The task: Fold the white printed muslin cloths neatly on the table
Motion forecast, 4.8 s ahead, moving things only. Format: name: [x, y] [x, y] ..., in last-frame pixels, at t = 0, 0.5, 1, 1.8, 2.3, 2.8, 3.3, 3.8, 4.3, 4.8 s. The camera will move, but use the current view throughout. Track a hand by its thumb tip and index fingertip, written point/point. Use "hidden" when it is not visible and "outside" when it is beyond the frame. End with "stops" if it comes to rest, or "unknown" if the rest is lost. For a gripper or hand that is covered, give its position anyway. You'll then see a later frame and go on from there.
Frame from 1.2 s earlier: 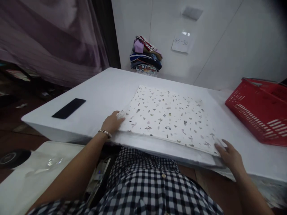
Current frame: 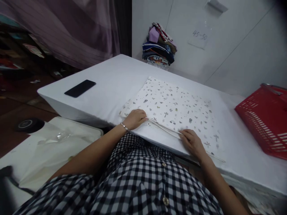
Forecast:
left hand: [148, 119]/[146, 120] [148, 118]/[146, 119] [148, 122]/[151, 120] [147, 122]/[149, 122] [145, 123]/[149, 123] [144, 121]/[148, 121] [143, 123]/[146, 124] [142, 125]/[146, 125] [143, 126]/[145, 126] [139, 123]/[142, 122]
right hand: [182, 136]/[179, 132] [183, 138]/[180, 134] [181, 137]/[179, 134] [182, 139]/[178, 134] [184, 140]/[178, 134] [189, 140]/[182, 134] [186, 145]/[179, 139] [180, 138]/[174, 128] [177, 131]/[175, 120] [159, 125]/[157, 115]

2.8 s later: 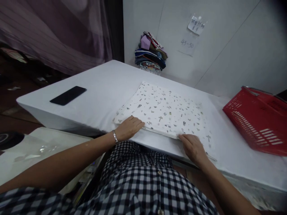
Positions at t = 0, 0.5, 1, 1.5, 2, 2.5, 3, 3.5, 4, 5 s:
white printed muslin cloth: [167, 113] [167, 113] [167, 113] [167, 114] [166, 114] [165, 112] [164, 110] [163, 108] stops
left hand: [139, 126]/[143, 126] [138, 129]/[142, 129] [137, 130]/[141, 131] [138, 132]/[141, 131] [134, 129]/[137, 127] [113, 123]/[118, 120] [115, 121]/[113, 122] [115, 121]/[112, 122] [113, 121]/[114, 117] [119, 114]/[118, 111]
right hand: [184, 142]/[177, 136] [182, 147]/[175, 142] [176, 141]/[169, 132] [173, 134]/[170, 123] [155, 129]/[152, 119] [137, 125]/[134, 117] [126, 110]/[123, 109] [125, 109]/[124, 109] [129, 107]/[126, 107] [127, 103]/[126, 101]

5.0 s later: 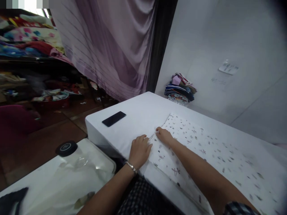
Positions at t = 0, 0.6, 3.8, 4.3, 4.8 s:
white printed muslin cloth: [200, 152] [200, 150] [203, 155] [198, 154] [197, 157]
right hand: [157, 133]/[156, 131] [160, 131]/[163, 125] outside [262, 194]/[270, 189] [246, 180]/[245, 174]

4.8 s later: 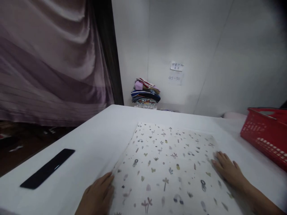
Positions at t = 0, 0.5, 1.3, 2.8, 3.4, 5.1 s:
left hand: [110, 185]/[113, 176] [144, 140]/[140, 133] [152, 126]/[148, 123] [143, 149]/[143, 140] [103, 185]/[116, 173] [115, 182]/[110, 184]
right hand: [214, 164]/[212, 157] [201, 149]/[202, 144] [177, 132]/[179, 128] [219, 166]/[217, 157] outside [163, 176]/[159, 168]

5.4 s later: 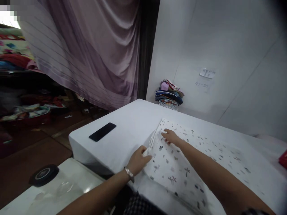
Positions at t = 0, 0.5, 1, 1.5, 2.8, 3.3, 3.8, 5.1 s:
white printed muslin cloth: [195, 158] [194, 153] [199, 153] [205, 164] [225, 175] [225, 176] [234, 180] [245, 186]
left hand: [150, 156]/[147, 155] [154, 164]/[155, 161] [162, 168]/[164, 164] [211, 192]/[211, 184] outside outside outside/[224, 204] [218, 209]/[219, 198]
right hand: [162, 133]/[164, 131] [154, 132]/[158, 122] unknown

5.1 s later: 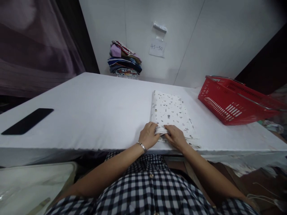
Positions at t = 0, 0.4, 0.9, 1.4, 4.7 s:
white printed muslin cloth: [171, 114] [171, 114] [171, 114] [170, 113] [138, 113]
left hand: [157, 133]/[158, 127] [156, 130]/[157, 129] [157, 134]/[157, 123] [151, 134]/[154, 129] [115, 94]/[112, 92]
right hand: [166, 133]/[163, 127] [164, 133]/[160, 123] [160, 133]/[159, 128] [193, 136]/[189, 130] [158, 91]/[159, 90]

